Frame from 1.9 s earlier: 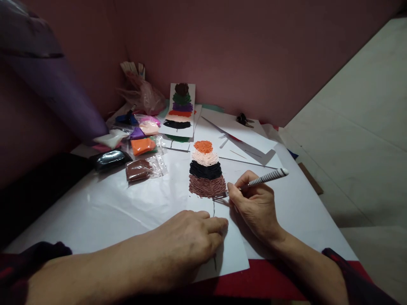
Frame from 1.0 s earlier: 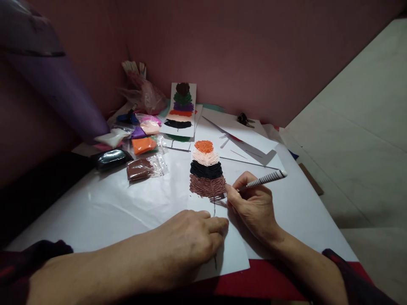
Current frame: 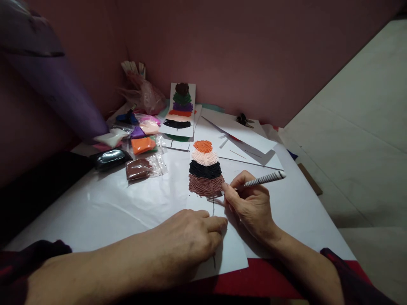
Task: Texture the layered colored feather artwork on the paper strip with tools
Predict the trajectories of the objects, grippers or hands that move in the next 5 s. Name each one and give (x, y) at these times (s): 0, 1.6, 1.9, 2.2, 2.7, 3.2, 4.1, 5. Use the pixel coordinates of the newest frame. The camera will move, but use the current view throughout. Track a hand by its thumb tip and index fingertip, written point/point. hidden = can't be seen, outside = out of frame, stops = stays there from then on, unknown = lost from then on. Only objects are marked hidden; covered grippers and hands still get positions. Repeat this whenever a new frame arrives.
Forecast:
metal fork with striped white handle: (247, 185) (252, 183) (251, 182) (255, 182) (253, 184) (247, 185) (269, 239) (169, 154)
left hand: (205, 247)/(215, 260) (206, 247)/(218, 257) (206, 248)/(221, 257) (205, 248)/(223, 255) (206, 248)/(220, 258) (204, 246)/(219, 258) (219, 227)/(227, 238) (189, 166)/(186, 172)
right hand: (224, 184)/(233, 196) (231, 183)/(241, 196) (230, 183)/(240, 195) (232, 183)/(242, 195) (229, 183)/(239, 196) (224, 185)/(233, 197) (232, 217)/(231, 224) (215, 203)/(216, 217)

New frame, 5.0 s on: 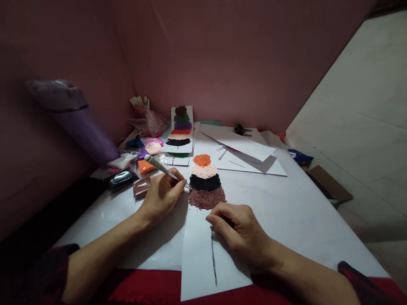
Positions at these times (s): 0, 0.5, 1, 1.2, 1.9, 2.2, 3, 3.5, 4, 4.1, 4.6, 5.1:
metal fork with striped white handle: (168, 172) (169, 174) (170, 175) (168, 175) (170, 177) (165, 176) (170, 177) (153, 178) (248, 272) (258, 283) (280, 246) (253, 174)
left hand: (187, 181)/(184, 187) (189, 184)/(186, 188) (184, 182)/(185, 188) (184, 182)/(184, 187) (184, 184)/(185, 189) (181, 180)/(182, 185) (183, 183)/(184, 189) (180, 175)/(180, 180) (212, 240)/(210, 255) (215, 242)/(213, 255) (213, 230)/(210, 244) (213, 246)/(220, 260)
right hand: (210, 215)/(213, 229) (210, 214)/(212, 228) (210, 215)/(213, 229) (210, 214)/(213, 228) (210, 213)/(213, 228) (210, 213)/(213, 228) (210, 213)/(213, 228) (230, 199)/(227, 210) (226, 273)/(208, 243) (237, 277)/(213, 260) (249, 237)/(233, 238) (235, 175)/(238, 183)

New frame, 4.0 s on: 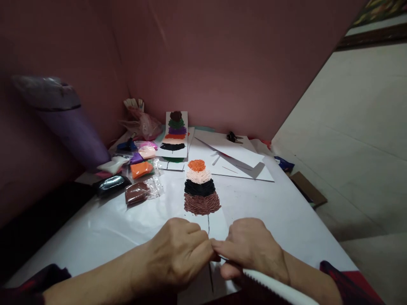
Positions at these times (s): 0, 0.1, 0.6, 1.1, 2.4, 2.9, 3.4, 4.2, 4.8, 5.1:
metal fork with striped white handle: (248, 273) (258, 282) (276, 246) (247, 180) (239, 180) (240, 179) (249, 177) (246, 177) (244, 178) (243, 179)
left hand: (211, 245)/(208, 260) (214, 246)/(211, 260) (211, 234)/(207, 249) (210, 251)/(217, 265) (202, 251)/(210, 268) stops
right hand: (227, 276)/(208, 247) (239, 278)/(213, 264) (248, 239)/(232, 241) (230, 180)/(233, 188) (227, 180)/(229, 188) (227, 180)/(229, 186) (233, 175)/(235, 181) stops

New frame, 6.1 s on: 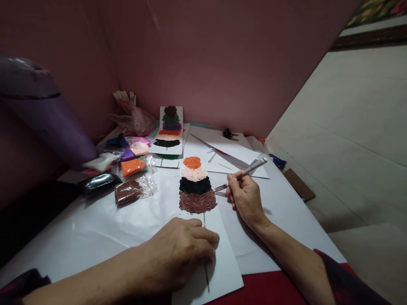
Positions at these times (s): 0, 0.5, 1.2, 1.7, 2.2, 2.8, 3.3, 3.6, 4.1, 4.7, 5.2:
metal fork with striped white handle: (240, 176) (238, 176) (237, 176) (238, 177) (239, 176) (254, 194) (240, 177) (240, 177) (243, 176) (249, 177) (248, 180)
left hand: (193, 255)/(203, 271) (195, 253)/(204, 270) (194, 253)/(204, 271) (192, 253)/(203, 271) (202, 247)/(214, 261) (204, 208)/(203, 232) (210, 228)/(194, 247) (205, 232)/(207, 244) (206, 229)/(204, 245) (180, 190)/(182, 201) (182, 188)/(180, 201)
right hand: (228, 174)/(232, 182) (225, 175)/(229, 183) (225, 173)/(230, 182) (227, 172)/(233, 183) (228, 171)/(234, 181) (237, 189)/(236, 196) (226, 177)/(230, 184) (225, 177)/(228, 185) (227, 175)/(231, 183) (231, 174)/(234, 182) (229, 179)/(233, 187)

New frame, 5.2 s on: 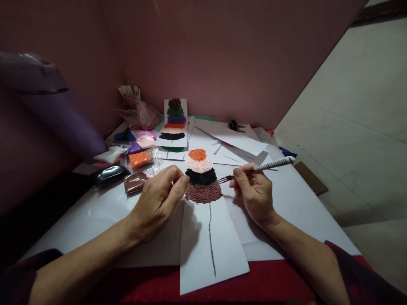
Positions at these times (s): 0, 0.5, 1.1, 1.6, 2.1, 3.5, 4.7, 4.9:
metal fork with striped white handle: (254, 169) (251, 171) (254, 171) (246, 175) (243, 177) (242, 176) (240, 180) (240, 180)
left hand: (187, 177)/(185, 190) (207, 192)/(210, 198) (212, 192)/(219, 196) (215, 221)/(215, 229) (206, 227)/(215, 234) stops
right hand: (235, 169)/(239, 177) (232, 172)/(236, 178) (235, 169)/(237, 177) (227, 177)/(230, 185) (225, 181)/(228, 190) (224, 180)/(228, 190) (224, 184)/(226, 193) (224, 184)/(227, 194)

